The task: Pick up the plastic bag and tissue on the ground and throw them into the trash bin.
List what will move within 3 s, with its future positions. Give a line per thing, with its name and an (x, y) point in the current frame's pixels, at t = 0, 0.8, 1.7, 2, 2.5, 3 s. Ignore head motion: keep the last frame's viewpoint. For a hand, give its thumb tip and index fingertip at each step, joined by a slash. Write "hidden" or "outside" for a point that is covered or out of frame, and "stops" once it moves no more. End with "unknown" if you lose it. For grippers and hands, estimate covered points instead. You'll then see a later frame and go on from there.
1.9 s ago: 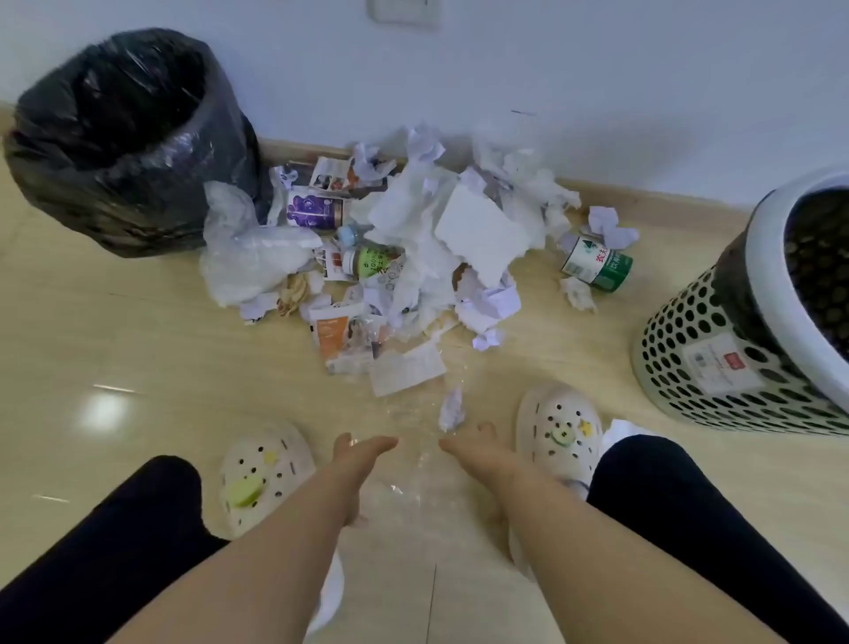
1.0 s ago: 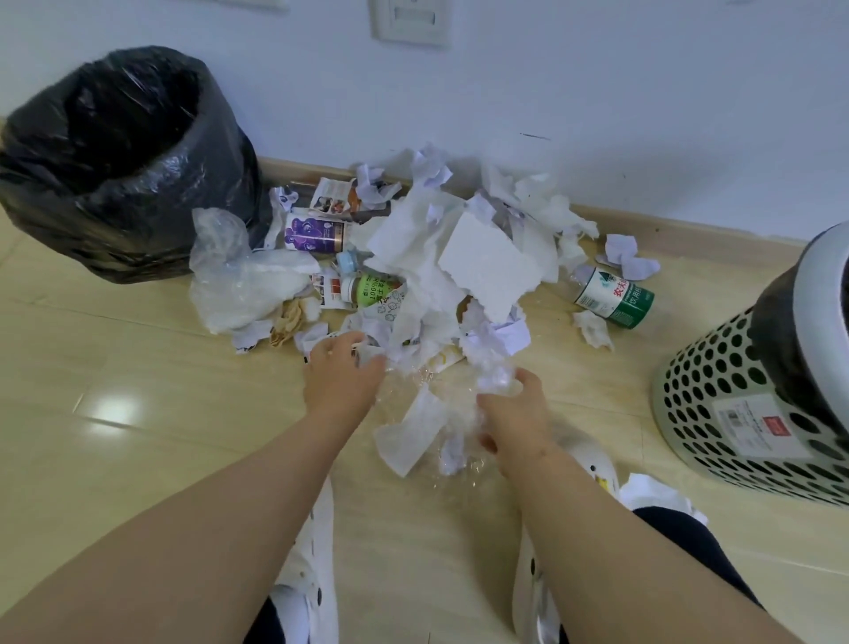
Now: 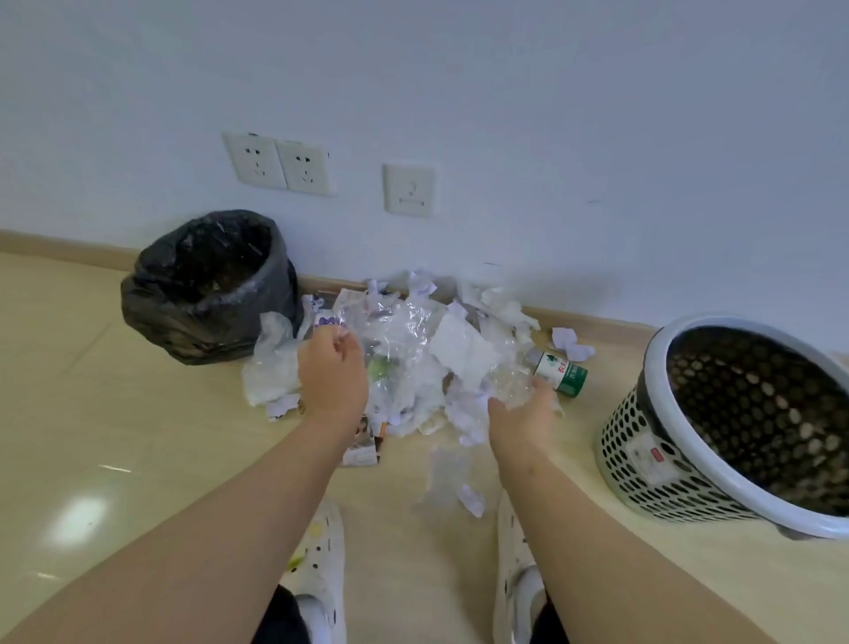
clear plastic bag: (418, 352) (389, 443) (219, 357) (194, 279) (196, 246) (207, 247)
left hand: (344, 332)/(355, 344) (389, 434)/(367, 393) (191, 372)/(205, 359) (160, 293)/(156, 285) (197, 268)/(183, 246) (225, 264)/(210, 242)
right hand: (497, 397)/(535, 374) (434, 414)/(417, 405) (306, 401)/(304, 394) (287, 326)/(284, 327) (314, 327)/(309, 329) (324, 357)/(320, 363)

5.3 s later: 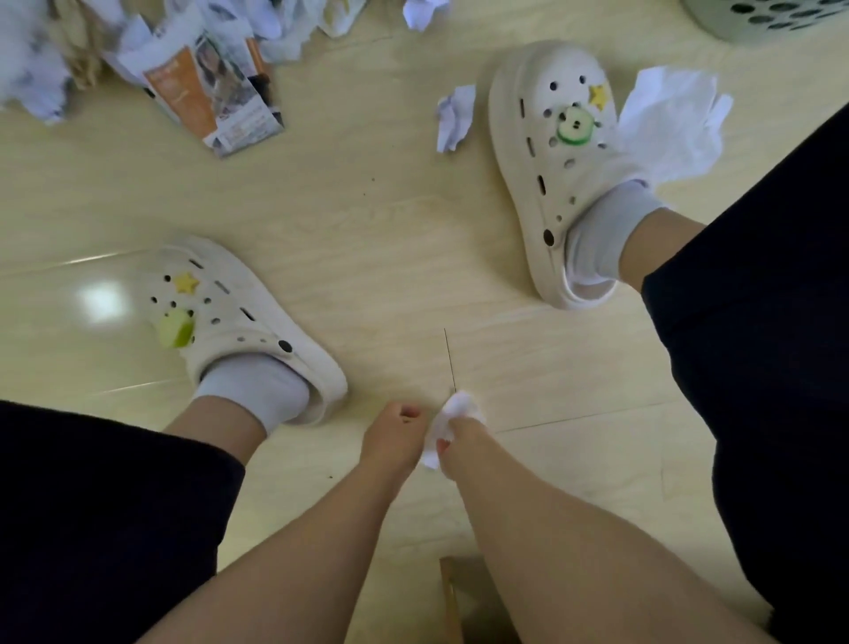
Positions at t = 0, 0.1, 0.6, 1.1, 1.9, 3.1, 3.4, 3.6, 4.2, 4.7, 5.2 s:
rectangular white tissue: hidden (461, 395) (466, 293) (556, 159) (562, 159) (539, 152) (539, 152) (539, 152) (379, 75) (341, 42) (306, 44)
small crumpled paper scrap: (455, 118) (455, 118) (455, 118) (455, 118) (455, 118) (455, 118) (470, 109) (445, 109) (329, 57) outside hidden
small white paper scrap: hidden hidden hidden hidden (806, 209) (745, 207) (691, 180) (685, 158) (442, 9) (442, 31) (423, 65)
square white tissue: (673, 122) (673, 122) (673, 122) (673, 122) (673, 122) (673, 122) (673, 122) (658, 103) outside outside outside
left hand: (424, 419)/(427, 415) (419, 403)/(425, 396) (443, 302)/(427, 286) (565, 214)/(619, 246) (561, 126)/(558, 120) (537, 103)/(524, 39) (472, 125)/(466, 62) (460, 156)/(472, 103) (331, 56)/(341, 38) outside outside

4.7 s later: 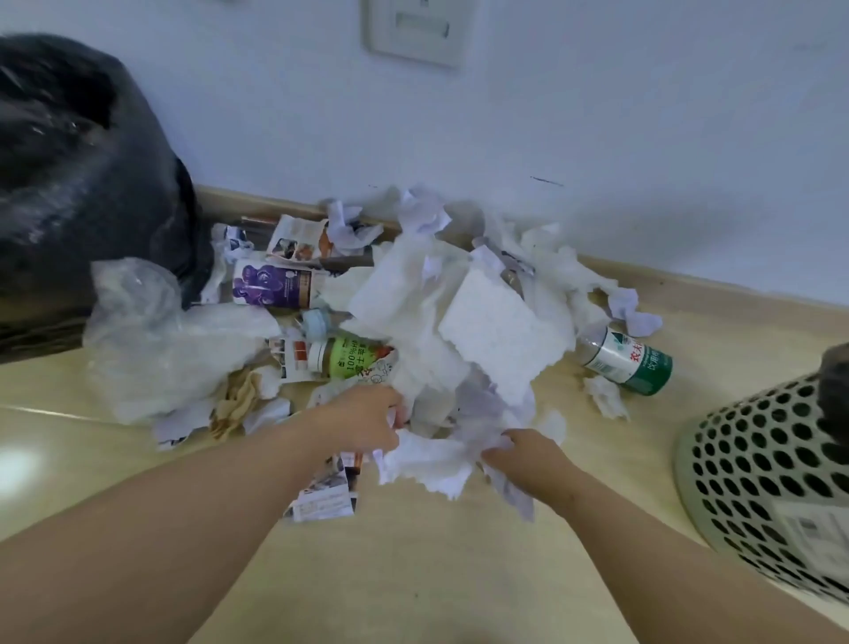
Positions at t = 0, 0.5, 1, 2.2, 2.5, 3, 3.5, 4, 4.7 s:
rectangular white tissue: (427, 462) (388, 464) stops
small white paper scrap: (511, 491) (488, 504) (488, 504) (488, 504) (488, 504) (488, 504) hidden hidden hidden
square white tissue: (537, 432) (513, 491) hidden hidden hidden hidden hidden hidden hidden
folded white paper scraps: hidden hidden hidden hidden hidden (373, 405) (375, 291) (358, 266) (181, 197)
bunch of white tissues: (405, 299) (405, 299) (362, 272) (409, 325) stops
large white paper towel: (501, 332) (501, 332) (501, 332) (501, 332) (508, 361) (516, 388) (514, 434) stops
left hand: (390, 436)/(404, 427) (319, 384)/(339, 374) (317, 248)/(330, 255) (408, 374)/(374, 376) (371, 392)/(359, 390) (374, 377)/(358, 376) (349, 252)/(366, 258) (317, 193)/(366, 233) (33, 121)/(6, 118)
right hand: (490, 451)/(489, 471) (376, 378)/(396, 391) (346, 257)/(323, 274) (500, 411)/(494, 401) (459, 411)/(481, 370) (463, 408)/(454, 407) (369, 288)/(394, 283) (399, 216)/(359, 224) (305, 237)/(288, 243)

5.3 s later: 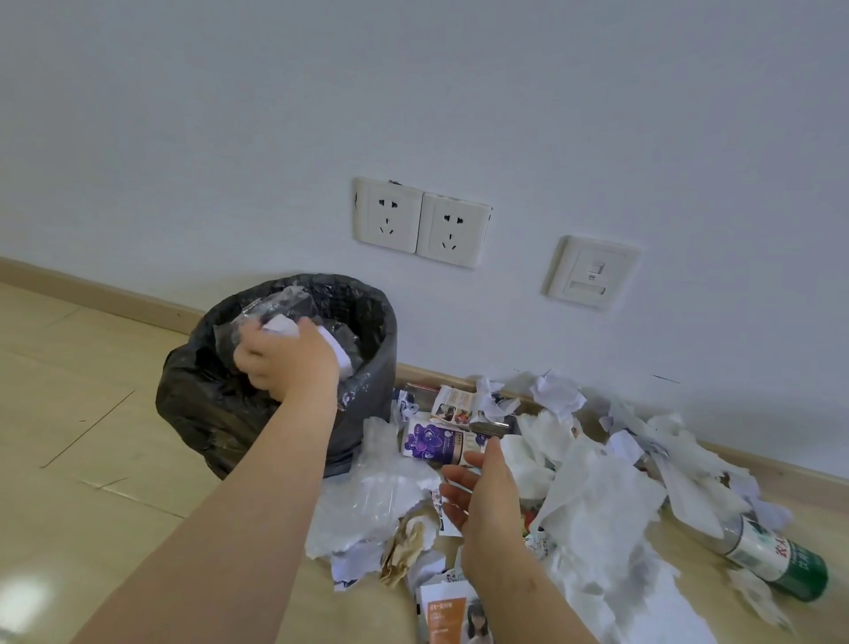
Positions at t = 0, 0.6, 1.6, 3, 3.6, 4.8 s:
folded white paper scraps: (312, 343) (336, 385) stops
bunch of white tissues: (584, 498) (584, 498) (584, 498) (540, 477) (586, 470) (472, 502)
left hand: (297, 320)/(255, 317) (371, 386)/(365, 382) (524, 573)/(546, 515) (499, 445)/(495, 444) (524, 455)/(539, 429) (469, 492)/(463, 468)
right hand: (492, 436)/(457, 450) (509, 470)/(496, 482) (597, 587)/(597, 531) (578, 502)/(580, 474) (625, 482)/(644, 478) (571, 560)/(583, 524)

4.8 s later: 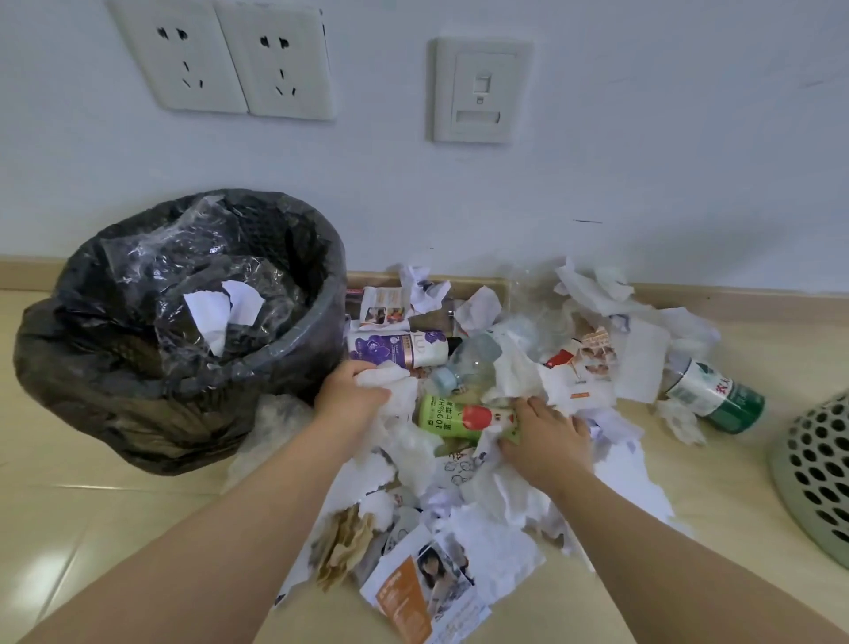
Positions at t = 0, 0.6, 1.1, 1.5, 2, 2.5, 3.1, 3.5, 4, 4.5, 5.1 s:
bunch of white tissues: (391, 398) (400, 416) (401, 438) (476, 397) (455, 333) (260, 243) (261, 268) (267, 299) stops
translucent white plastic bag: (269, 432) (269, 432) (269, 432) (269, 432) (269, 432) (269, 432) (269, 432) (269, 432) (160, 488) (422, 511) (466, 402)
left hand: (387, 389)/(379, 366) (376, 411)/(383, 403) (406, 394)/(396, 423) (422, 368)/(425, 361) (450, 324)/(441, 304) (216, 256)/(219, 204) (308, 273)/(315, 270) (382, 478)/(392, 445) (241, 484)/(262, 474) (451, 389)/(461, 361) (457, 371)/(450, 370)
right hand: (504, 427)/(516, 391) (570, 415)/(569, 422) (516, 510)/(495, 490) (531, 376)/(533, 377) (495, 336)/(499, 312) (409, 323)/(416, 301) (433, 374)/(426, 368) (470, 467)/(463, 457) (463, 493)/(467, 471) (419, 541)/(424, 450) (481, 421)/(469, 383)

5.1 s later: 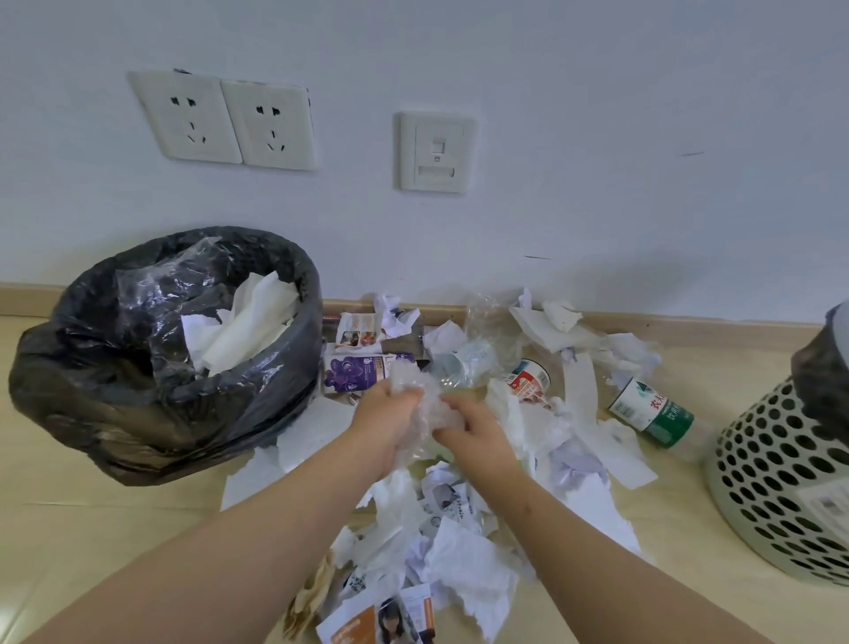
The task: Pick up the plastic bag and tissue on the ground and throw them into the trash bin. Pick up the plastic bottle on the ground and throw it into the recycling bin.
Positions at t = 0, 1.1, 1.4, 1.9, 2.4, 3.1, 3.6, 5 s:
translucent white plastic bag: (422, 405) (367, 409) (393, 381) (414, 375) (414, 379) (429, 349) (361, 312) (222, 339)
crinkled clear plastic wrap: (491, 325) (470, 329) (451, 352) (460, 351) (488, 351) (464, 334) (375, 285) (247, 327)
clear bottle with blue cap: (464, 364) (464, 364) (464, 364) (464, 364) (464, 364) (464, 364) (464, 364) (448, 349)
left hand: (420, 384)/(415, 385) (361, 386)/(350, 386) (374, 338)/(392, 374) (414, 394)/(424, 378) (429, 347)/(445, 358) (431, 344)/(417, 313) (354, 288)/(332, 262) (411, 336)/(431, 333)
right hand: (440, 428)/(430, 395) (455, 356)/(447, 368) (411, 366)/(450, 387) (450, 382)/(452, 362) (451, 367)/(432, 365) (459, 319)/(444, 316) (425, 338)/(423, 315) (469, 391)/(467, 375)

